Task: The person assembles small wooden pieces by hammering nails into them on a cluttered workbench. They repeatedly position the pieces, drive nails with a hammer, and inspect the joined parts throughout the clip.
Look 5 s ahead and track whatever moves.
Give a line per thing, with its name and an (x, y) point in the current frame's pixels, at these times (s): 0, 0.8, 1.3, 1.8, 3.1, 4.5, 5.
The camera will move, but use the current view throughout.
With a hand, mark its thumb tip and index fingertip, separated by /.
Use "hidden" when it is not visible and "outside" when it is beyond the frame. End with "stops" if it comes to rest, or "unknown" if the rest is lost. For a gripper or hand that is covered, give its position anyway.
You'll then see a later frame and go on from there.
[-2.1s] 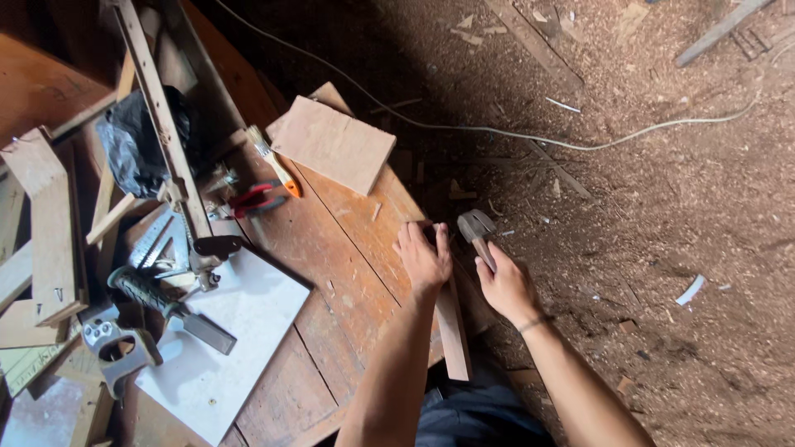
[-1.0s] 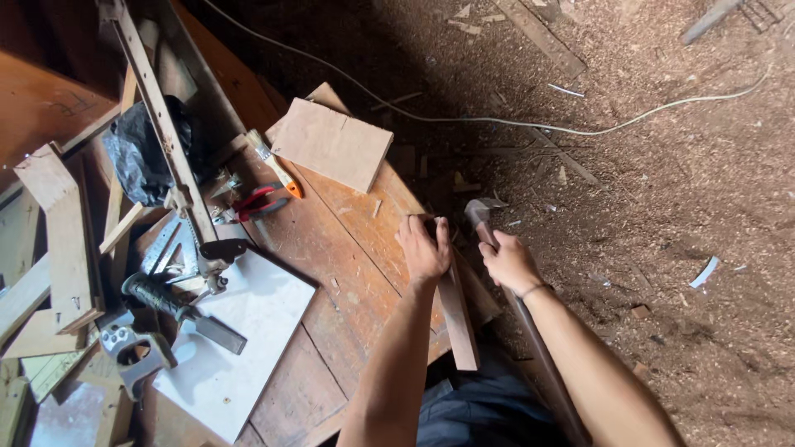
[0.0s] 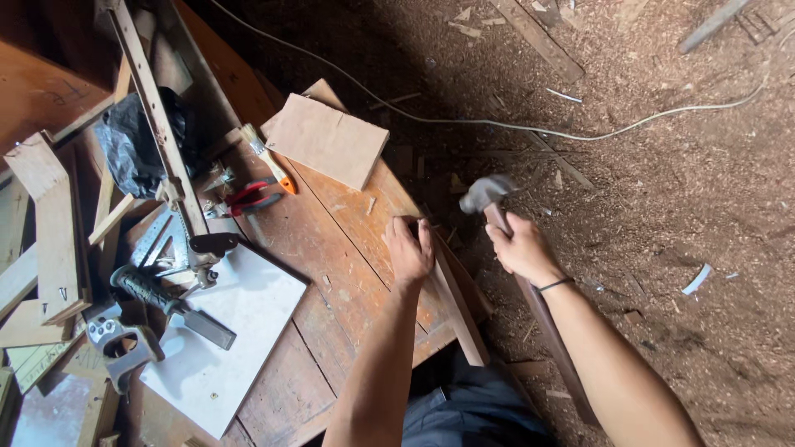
claw hammer with wooden handle: (498, 221) (481, 220) (481, 210) (470, 248) (487, 247) (362, 237) (342, 255)
narrow wooden strip with nails: (447, 296) (450, 289) (453, 285) (458, 289) (450, 267) (293, 315) (269, 330)
left hand: (423, 217)/(416, 215) (426, 220)/(416, 217) (421, 219)/(416, 218) (423, 222)/(414, 220) (415, 211)/(404, 200) (225, 265)/(228, 239) (239, 270)/(220, 243)
right hand: (487, 229)/(489, 234) (473, 222)/(472, 218) (480, 212)/(487, 236) (461, 244)/(468, 258) (466, 255)/(485, 260) (354, 245)/(357, 248) (327, 270)/(328, 251)

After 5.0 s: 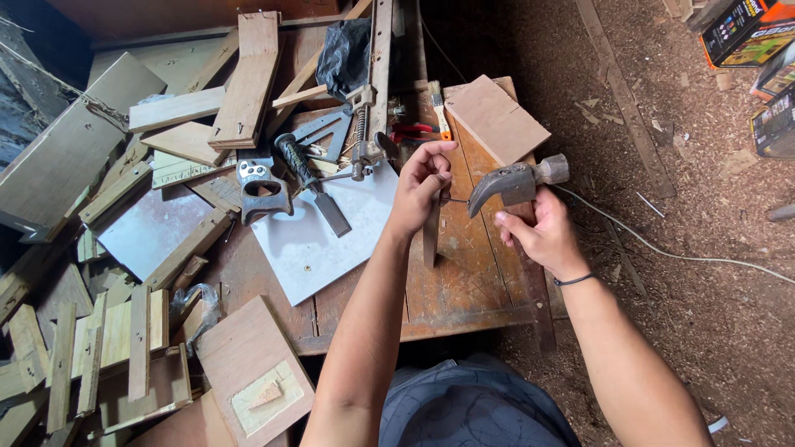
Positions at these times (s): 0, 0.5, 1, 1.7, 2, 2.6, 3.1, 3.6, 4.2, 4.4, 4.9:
claw hammer with wooden handle: (520, 211) (497, 217) (502, 217) (479, 244) (512, 243) (537, 271) (541, 278) (573, 290) (579, 297) (582, 289) (578, 277)
narrow wooden strip with nails: (432, 230) (427, 234) (426, 234) (430, 213) (424, 224) (451, 228) (459, 226) (486, 219) (475, 236) (468, 240) (467, 265)
left hand: (447, 173)/(451, 145) (439, 180)/(443, 155) (434, 179)/(439, 160) (440, 178)/(450, 192) (453, 186)/(462, 199) (501, 203)/(497, 216) (513, 204)/(511, 215) (541, 220)/(538, 225) (550, 223)/(534, 236) (548, 219)/(529, 237) (517, 198)/(520, 223)
right hand: (501, 215)/(509, 202) (478, 225)/(486, 201) (484, 231)/(482, 204) (475, 258)/(479, 228) (494, 264)/(507, 264) (522, 292)/(529, 289) (521, 297)/(526, 296) (569, 314)/(565, 302) (563, 317)/(566, 309) (568, 313)/(574, 307) (556, 296)/(561, 290)

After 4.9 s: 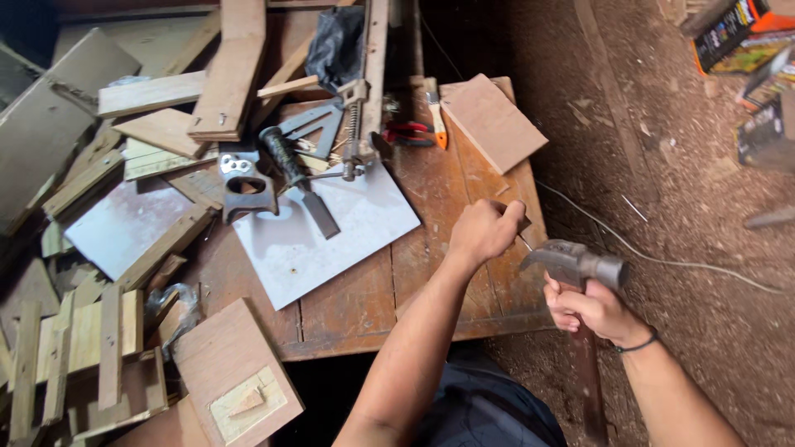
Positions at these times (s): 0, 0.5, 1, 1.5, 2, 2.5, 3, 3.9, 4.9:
claw hammer with wooden handle: (571, 281) (542, 253) (524, 242) (530, 260) (526, 278) (532, 271) (546, 261) (464, 204) (476, 205)
narrow wooden strip with nails: (462, 267) (450, 246) (454, 268) (424, 253) (436, 245) (444, 254) (427, 273) (405, 232) (412, 218)
left hand: (516, 201)/(515, 226) (465, 177)/(481, 202) (447, 178)/(465, 199) (455, 205)/(464, 213) (462, 246)/(457, 247) (458, 268)/(452, 254) (449, 241)/(462, 237) (366, 169)/(372, 168) (386, 168)/(378, 173)
right hand: (548, 299)/(554, 294) (522, 269)/(519, 259) (504, 250)/(502, 243) (510, 283)/(502, 269) (505, 304)/(501, 292) (537, 292)/(511, 283) (548, 269)/(520, 261) (455, 210)/(472, 183) (462, 209)/(461, 202)

